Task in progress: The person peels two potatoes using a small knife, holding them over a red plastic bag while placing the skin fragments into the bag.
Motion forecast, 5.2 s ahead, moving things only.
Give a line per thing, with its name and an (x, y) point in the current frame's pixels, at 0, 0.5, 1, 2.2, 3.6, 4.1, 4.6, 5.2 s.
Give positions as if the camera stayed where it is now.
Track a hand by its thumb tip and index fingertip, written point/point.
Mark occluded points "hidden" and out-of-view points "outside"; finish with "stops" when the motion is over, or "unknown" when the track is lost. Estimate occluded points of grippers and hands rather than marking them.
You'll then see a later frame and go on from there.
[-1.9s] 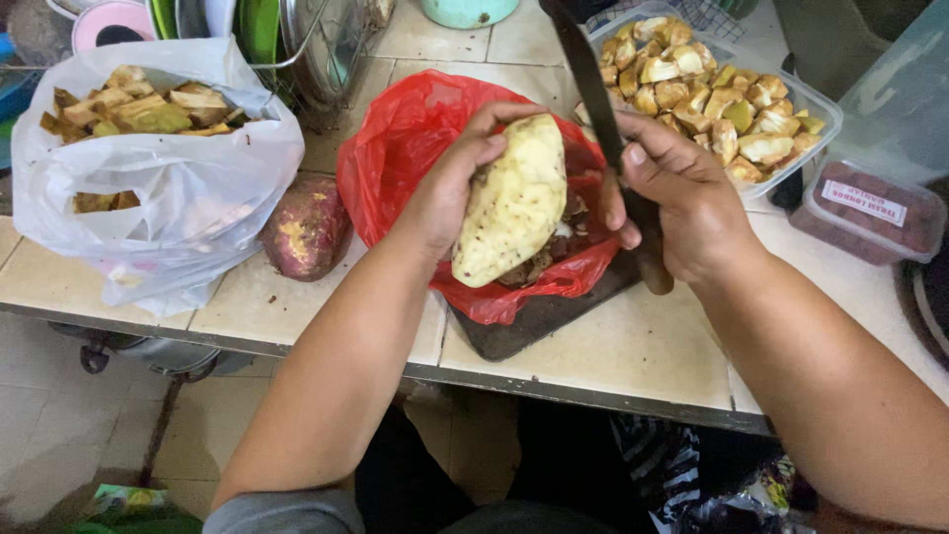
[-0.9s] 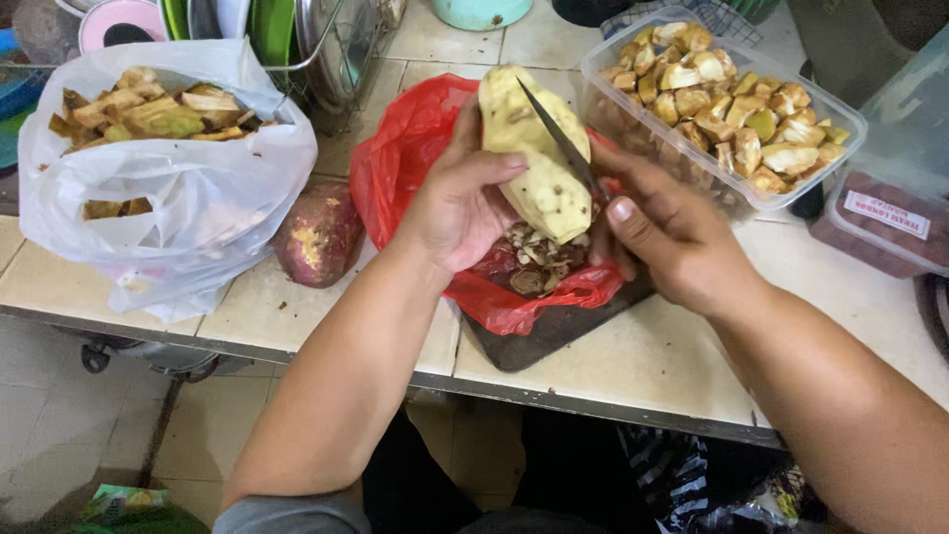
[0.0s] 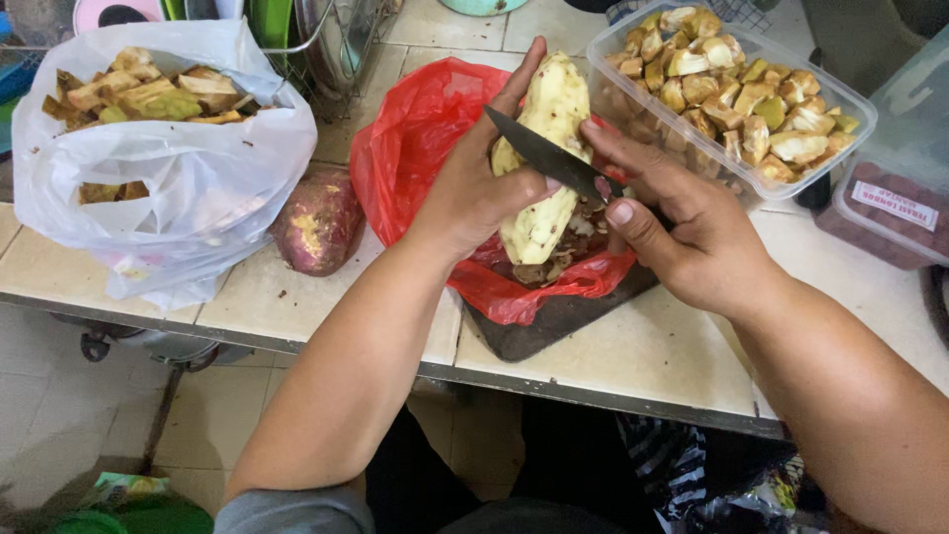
peeled yellow sweet potato: (543, 166) (540, 171) (541, 174) (534, 211) (528, 102) (550, 120) (609, 174) (563, 149)
dark-bladed knife: (590, 182) (584, 183) (584, 179) (619, 204) (637, 152) (653, 149) (696, 131) (645, 137)
left hand: (543, 186)/(535, 48) (541, 186)/(540, 51) (544, 188)/(544, 63) (531, 204)/(584, 123) (569, 167)/(485, 47) (569, 177)/(535, 75) (622, 252)/(584, 85) (596, 200)/(562, 79)
right hand: (612, 208)/(593, 136) (609, 211)/(585, 144) (602, 206)/(584, 156) (645, 181)/(584, 137) (644, 162)/(613, 112) (663, 151)/(627, 127) (677, 149)/(648, 160) (660, 157)/(661, 71)

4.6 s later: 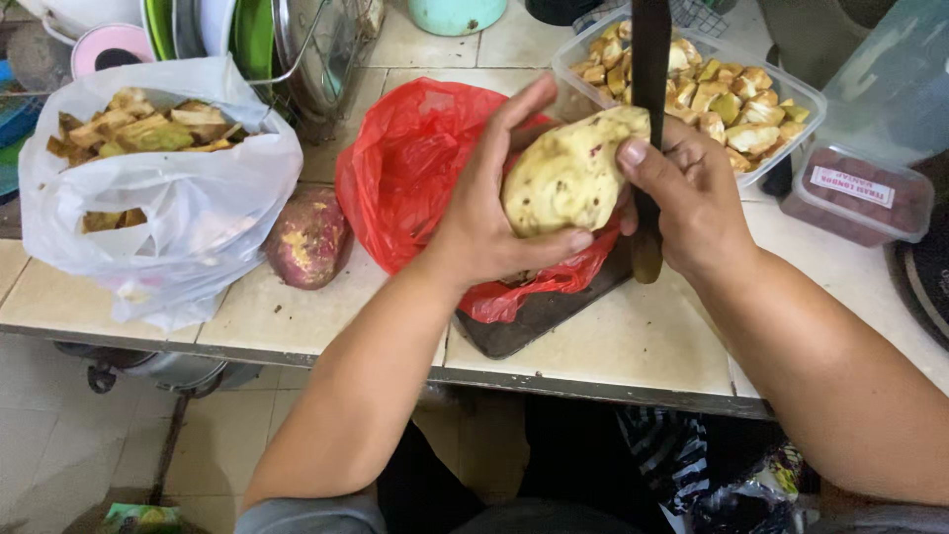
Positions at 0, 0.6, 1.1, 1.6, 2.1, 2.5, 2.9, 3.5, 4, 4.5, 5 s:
peeled yellow sweet potato: (572, 171) (530, 150) (539, 167) (548, 167) (512, 151) (513, 152) (516, 148) (489, 125) (496, 126) (499, 132) (502, 142)
dark-bladed knife: (649, 126) (603, 134) (601, 140) (630, 110) (565, 178) (562, 175) (558, 165) (552, 166) (539, 189) stops
left hand: (590, 243)/(540, 90) (564, 196)/(523, 87) (574, 207)/(533, 109) (559, 190)/(550, 115) (450, 121)/(502, 91) (453, 121)/(504, 92) (455, 120)/(504, 92) (440, 102)/(463, 62) (433, 109)/(463, 62) (435, 110)/(469, 69) (446, 118)/(472, 82)
right hand: (633, 144)/(610, 156) (616, 152)/(612, 73) (602, 155)/(594, 95) (636, 128)/(612, 95) (585, 197)/(559, 139) (587, 195)/(559, 149) (579, 187)/(560, 145) (577, 188)/(564, 129) (549, 213)/(535, 149) (547, 214)/(532, 149) (548, 212)/(531, 162)

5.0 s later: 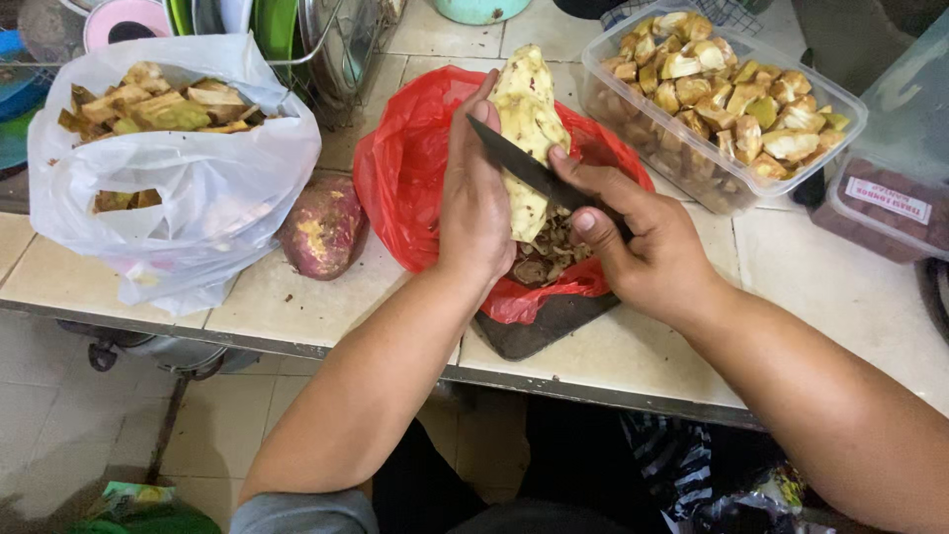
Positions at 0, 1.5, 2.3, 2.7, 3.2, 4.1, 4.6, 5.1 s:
peeled yellow sweet potato: (528, 141) (544, 167) (538, 145) (536, 143) (539, 152) (478, 128) (468, 115) (518, 140)
dark-bladed knife: (560, 190) (587, 197) (577, 163) (561, 203) (561, 197) (644, 158) (642, 144) (547, 200)
left hand: (474, 114)/(499, 77) (488, 113)/(531, 94) (470, 102)/(534, 71) (486, 99)/(528, 73) (497, 104)/(538, 86) (433, 95)/(510, 71) (413, 85)/(486, 67) (481, 95)/(510, 80)
right hand: (573, 216)/(558, 163) (600, 193)/(568, 141) (599, 194)/(586, 132) (575, 227)/(560, 157) (572, 223)/(553, 161) (632, 156)/(607, 138) (632, 161)/(609, 125) (560, 224)/(554, 145)

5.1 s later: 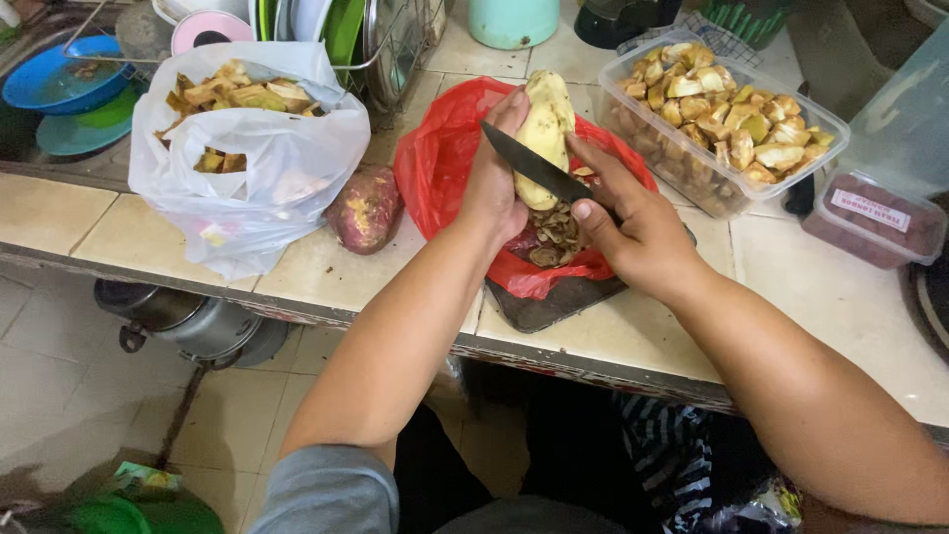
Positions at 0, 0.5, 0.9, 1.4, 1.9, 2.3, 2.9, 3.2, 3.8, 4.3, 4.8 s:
peeled yellow sweet potato: (543, 139) (547, 150) (552, 157) (556, 169) (510, 121) (587, 53) (798, 99) (774, 88) (774, 90) (777, 72) (777, 72)
purple-skinned sweet potato: (365, 209) (365, 209) (365, 209) (365, 209) (365, 209) (365, 209) (365, 209) (365, 209) (365, 209) (365, 209) (399, 200)
dark-bladed knife: (566, 187) (572, 174) (573, 155) (595, 133) (618, 171) (597, 207) (528, 133) (520, 127) (509, 134) (588, 162) (623, 170)
left hand: (514, 98)/(539, 90) (533, 113)/(534, 93) (535, 115)/(540, 97) (547, 120)/(563, 110) (471, 83)/(536, 75) (620, 96)/outside (742, 100)/(852, 79) (735, 120)/(815, 53) (725, 118)/(823, 54) (809, 160)/(856, 77) (428, 232)/(399, 176)
right hand: (577, 207)/(575, 140) (582, 197)/(584, 130) (584, 182)/(579, 134) (607, 159)/(604, 109) (629, 162)/(614, 157) (591, 184)/(572, 166) (575, 222)/(569, 203) (581, 225)/(565, 200) (581, 232)/(564, 196) (629, 201)/(616, 158) (638, 195)/(628, 165)

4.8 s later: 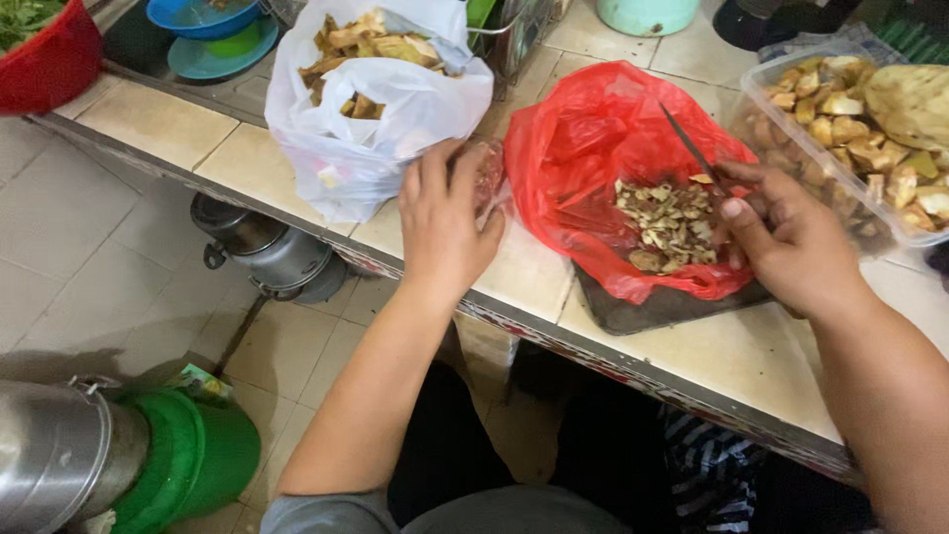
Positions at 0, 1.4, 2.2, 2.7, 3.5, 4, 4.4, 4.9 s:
purple-skinned sweet potato: (477, 175) (463, 205) (457, 192) (457, 192) (471, 188) (458, 200) (497, 187) (693, 111)
dark-bladed knife: (715, 178) (714, 154) (720, 126) (711, 149) (715, 168) (730, 168) (721, 164) (782, 119)
left hand: (500, 212)/(485, 150) (488, 230)/(442, 181) (454, 269)/(402, 228) (529, 243)/(529, 202) (496, 212)/(479, 163) (471, 230)/(457, 186) (481, 202)/(458, 154) (704, 129)/(686, 48)
right hand: (727, 206)/(720, 173) (724, 176)/(720, 144) (735, 163)/(733, 148) (725, 177)/(721, 149) (722, 184)/(714, 156) (734, 182)/(718, 158) (733, 184)/(719, 155) (792, 164)/(788, 110)

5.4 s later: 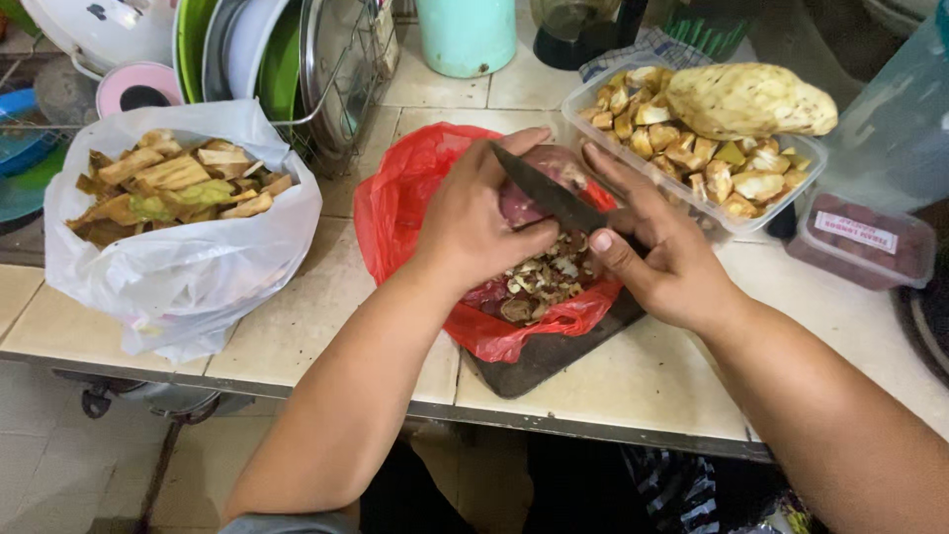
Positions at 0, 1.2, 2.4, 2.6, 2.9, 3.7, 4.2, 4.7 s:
purple-skinned sweet potato: (540, 188) (492, 189) (527, 212) (525, 217) (527, 224) (534, 222) (538, 220) (544, 206)
dark-bladed knife: (575, 212) (616, 219) (576, 226) (574, 224) (573, 231) (567, 234) (573, 226) (611, 190)
left hand: (554, 230)/(538, 133) (519, 195)/(480, 138) (553, 236)/(550, 153) (550, 241)/(547, 164) (545, 250)/(548, 168) (547, 265)/(557, 171) (552, 262)/(563, 166) (555, 252)/(551, 163)
right hand: (592, 243)/(594, 156) (597, 255)/(601, 187) (590, 248)/(582, 170) (586, 250)/(581, 174) (585, 254)/(578, 172) (577, 254)/(570, 182) (580, 251)/(574, 185) (618, 199)/(590, 161)

